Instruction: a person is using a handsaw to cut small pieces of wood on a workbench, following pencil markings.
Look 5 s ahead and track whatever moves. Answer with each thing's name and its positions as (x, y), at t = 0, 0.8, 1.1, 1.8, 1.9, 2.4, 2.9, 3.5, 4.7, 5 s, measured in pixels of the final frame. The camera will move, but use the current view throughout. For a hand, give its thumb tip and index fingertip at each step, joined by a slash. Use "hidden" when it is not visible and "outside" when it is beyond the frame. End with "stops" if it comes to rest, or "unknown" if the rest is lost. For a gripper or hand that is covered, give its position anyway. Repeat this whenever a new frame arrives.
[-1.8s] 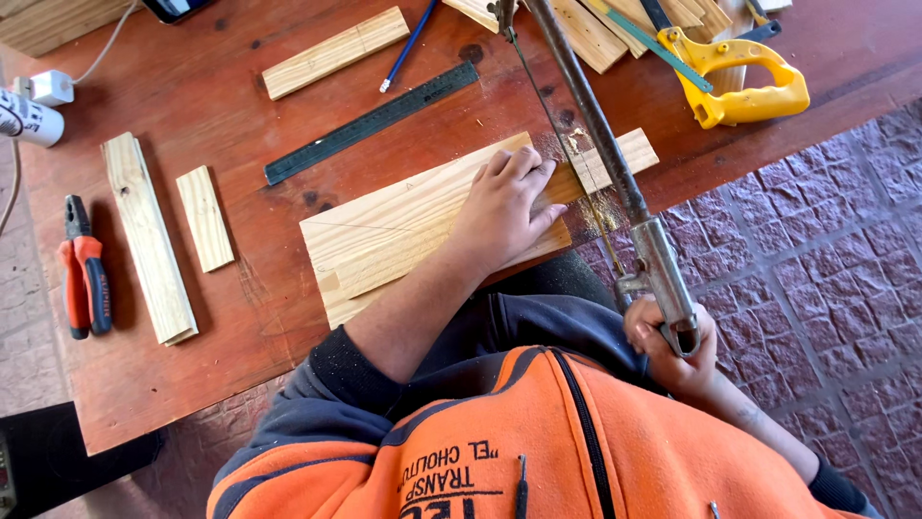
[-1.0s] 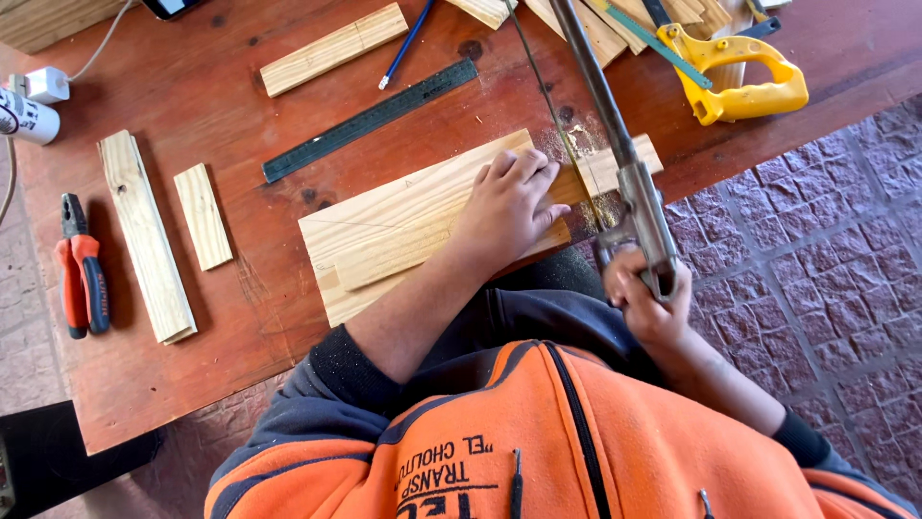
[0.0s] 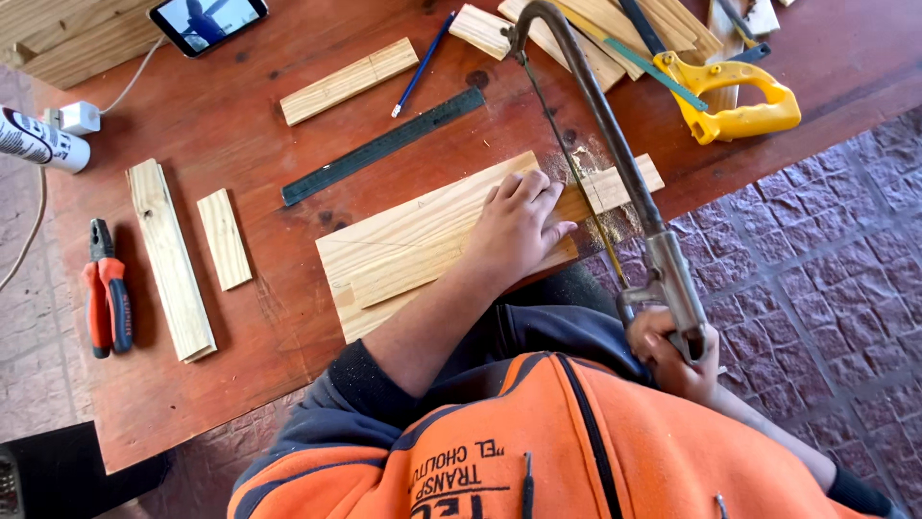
metal-frame hacksaw: (622, 166) (612, 161) (604, 142) (608, 171) (612, 165) (619, 170) (611, 190) (611, 183) (628, 195) (624, 199)
long pine strip: (422, 268) (418, 270) (417, 269) (421, 270) (425, 269) (423, 263) (474, 246) (561, 216) stops
right hand: (641, 330)/(644, 362) (637, 312)/(644, 340) (619, 293)/(623, 319) (630, 332)/(642, 354) (636, 324)/(645, 347) (655, 341)/(654, 356) (651, 359)/(651, 358) (657, 370)/(658, 339) (673, 366)/(664, 357) (663, 364)/(664, 375)

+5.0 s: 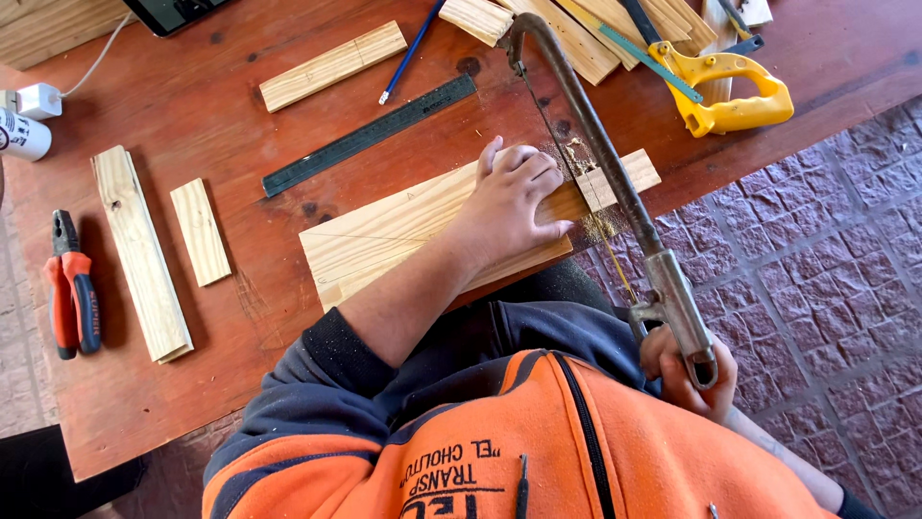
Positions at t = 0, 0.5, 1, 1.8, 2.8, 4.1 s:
metal-frame hacksaw: (622, 187) (623, 180) (625, 150) (615, 172) (623, 157) (630, 182)
left hand: (566, 229)/(557, 186) (574, 226)/(562, 184) (575, 226)/(558, 190) (580, 222)/(562, 186) (589, 236)/(560, 199) (580, 235)/(561, 195)
right hand: (662, 357)/(663, 367) (653, 327)/(652, 345) (651, 297)/(648, 320) (635, 330)/(639, 349) (647, 295)/(646, 320) (664, 320)/(659, 351)

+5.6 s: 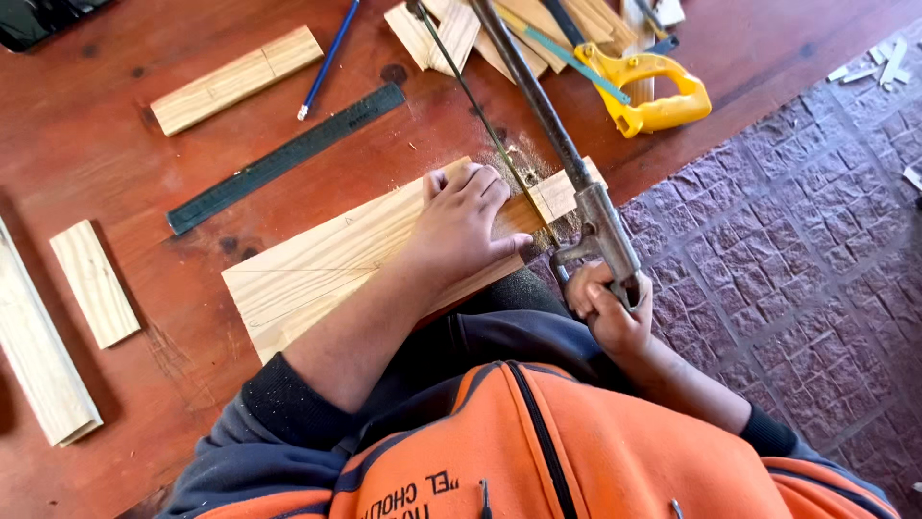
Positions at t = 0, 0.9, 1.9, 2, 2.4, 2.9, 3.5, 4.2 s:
metal-frame hacksaw: (565, 151) (564, 132) (614, 124) (598, 130) (573, 139) (576, 141) (574, 159) (589, 175)
long pine strip: (516, 213) (527, 215) (404, 235) (406, 243) (392, 255) (510, 184) (527, 217) (529, 212)
left hand: (527, 232)/(503, 189) (540, 245)/(512, 205) (520, 233)/(501, 185) (514, 240)/(496, 186) (508, 215)/(495, 183) (498, 201)/(492, 177) (535, 249)/(525, 198) (540, 242)/(524, 202)
right hand: (596, 287)/(593, 307) (590, 292)/(592, 314) (637, 284)/(640, 295) (628, 285)/(632, 298) (607, 289)/(611, 304) (603, 292)/(607, 305) (617, 299)/(620, 315) (634, 321)/(635, 343)

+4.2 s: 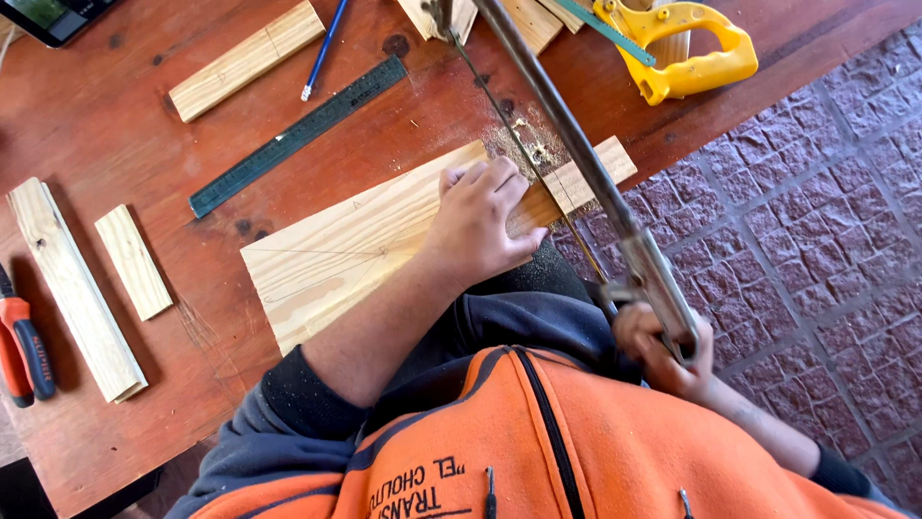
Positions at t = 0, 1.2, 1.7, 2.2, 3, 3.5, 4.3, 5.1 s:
metal-frame hacksaw: (591, 170) (579, 173) (593, 177) (566, 168) (557, 126) (536, 124) (446, 74) (481, 50)
long pine strip: (530, 208) (533, 221) (543, 218) (535, 222) (344, 245) (348, 246) outside outside
left hand: (541, 239)/(526, 197) (544, 243)/(527, 196) (547, 240)/(527, 193) (550, 244)/(529, 200) (481, 268)/(460, 172) (341, 263)/(321, 216) (61, 328)/(31, 362) (108, 292)/(4, 303)
right hand: (630, 330)/(633, 352) (623, 321)/(625, 344) (639, 339)/(640, 363) (598, 313)/(607, 333) (588, 272)/(597, 282) (571, 250)/(578, 253) (538, 226)/(544, 242) (558, 230)/(563, 243)

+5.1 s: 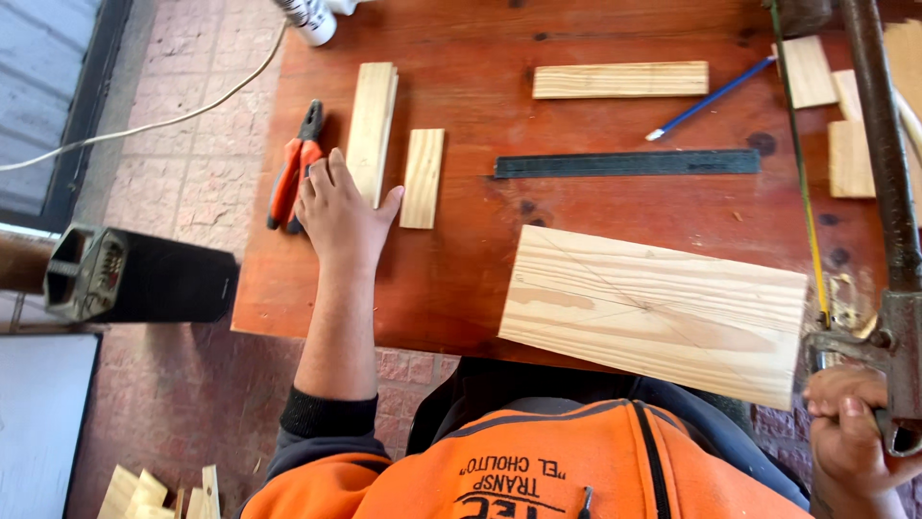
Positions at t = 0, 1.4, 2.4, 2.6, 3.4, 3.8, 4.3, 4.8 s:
metal-frame hacksaw: (890, 202) outside outside outside outside outside outside outside
long pine strip: (370, 133) (365, 156) stops
stack of small cut wood pieces: (850, 156) (850, 156) (808, 100) (799, 102) (826, 147) (830, 158) (819, 130) (803, 130)
left hand: (405, 190)/(343, 155) (829, 129)/outside (762, 101)/(839, 74) (757, 114)/(811, 71) (786, 152)/(831, 124) (800, 173)/(841, 144) (791, 163)/(819, 117) (613, 85)/(618, 51)
right hand: (850, 401)/(838, 413) outside outside outside outside outside outside outside

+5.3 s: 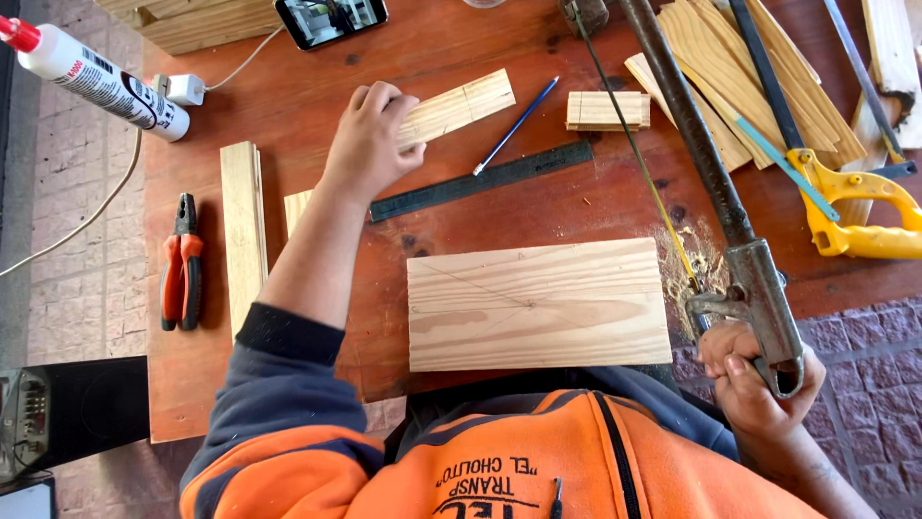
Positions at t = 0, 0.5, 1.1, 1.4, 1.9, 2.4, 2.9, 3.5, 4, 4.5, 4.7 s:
metal-frame hacksaw: (720, 195) (798, 252) (809, 269) (813, 276) (774, 272) (759, 274) (776, 284) (785, 284) (784, 283) (787, 298) (793, 300)
pencil-marked pine strip: (447, 112) (602, 323) (648, 287) (683, 289) (756, 293) (777, 286) (765, 292) (763, 289) (761, 288) (749, 285) (746, 282)
left hand: (424, 147)/(416, 104) (531, 307)/(543, 261) (565, 355)/(550, 266) (585, 299)/(588, 242) (652, 298)/(652, 241) (670, 291)/(681, 243) (676, 296)/(685, 250) (679, 297)/(689, 250) (680, 296)/(689, 249) (682, 294)/(686, 249) (691, 295)/(685, 248)
right hand: (736, 360)/(732, 364) (783, 405)/(781, 410) (799, 415)/(802, 417) (802, 421)/(799, 426) (775, 419)/(775, 428) (753, 414)/(754, 431) (762, 428)/(762, 441) (764, 427)/(765, 442) (766, 428)/(768, 442) (771, 437)/(772, 457) (782, 444)/(771, 446)

